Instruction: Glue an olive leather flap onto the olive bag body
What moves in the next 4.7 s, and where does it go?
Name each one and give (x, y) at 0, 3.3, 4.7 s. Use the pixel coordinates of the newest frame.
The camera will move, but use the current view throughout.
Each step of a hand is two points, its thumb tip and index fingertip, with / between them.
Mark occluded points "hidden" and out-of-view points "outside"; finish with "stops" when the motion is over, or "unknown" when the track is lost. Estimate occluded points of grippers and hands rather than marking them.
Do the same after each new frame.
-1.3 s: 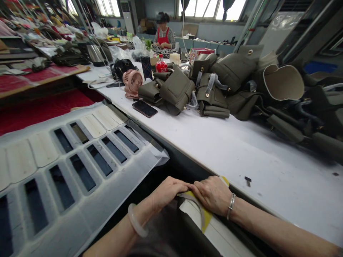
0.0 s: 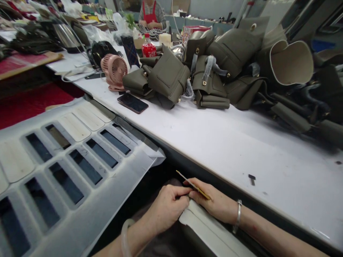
yellow and white scraper tool: (199, 190) (182, 251) outside
olive bag body: (217, 236) (223, 243) outside
left hand: (189, 200)/(198, 201) (180, 174)/(186, 177) (222, 196)/(217, 178)
right hand: (189, 193)/(183, 186) (186, 222)/(167, 220) (191, 245)/outside

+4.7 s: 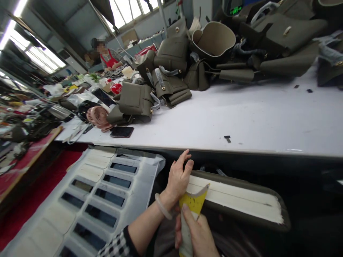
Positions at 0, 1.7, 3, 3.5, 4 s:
yellow and white scraper tool: (191, 214) (292, 128) stops
olive bag body: (233, 201) (233, 201) (232, 190) (232, 190) (216, 202)
left hand: (191, 160)/(190, 151) (180, 189)/(181, 172) unknown
right hand: (184, 202)/(176, 226) (278, 189)/(264, 186) outside unknown

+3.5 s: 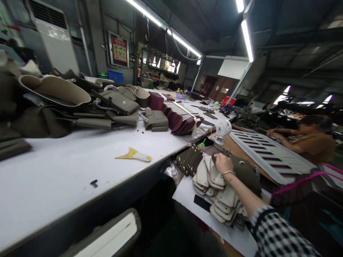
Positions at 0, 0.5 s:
olive bag body: (107, 239) outside

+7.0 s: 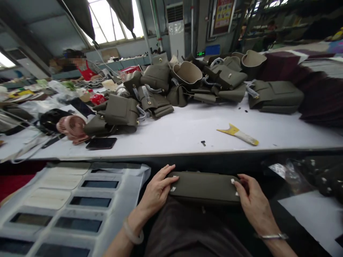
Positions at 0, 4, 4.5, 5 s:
olive bag body: (204, 200) (200, 188) (201, 184) (201, 184)
olive leather flap with studs: (204, 187) hidden (214, 202) (210, 196)
left hand: (169, 183)/(179, 179) (211, 179)/(209, 164) (200, 199)/(200, 197) (182, 184)/(179, 191)

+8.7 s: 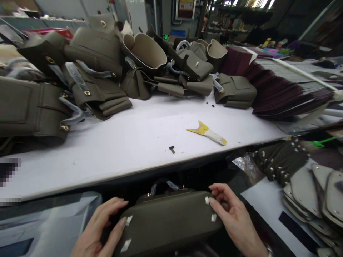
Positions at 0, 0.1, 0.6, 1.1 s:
olive bag body: (170, 232) (170, 236) (165, 246) outside
olive leather flap with studs: (169, 221) (169, 222) (166, 225) (171, 231)
right hand: (210, 196)/(210, 191) (212, 199)/(203, 189) (191, 227)/(173, 209) (181, 246)/(169, 223)

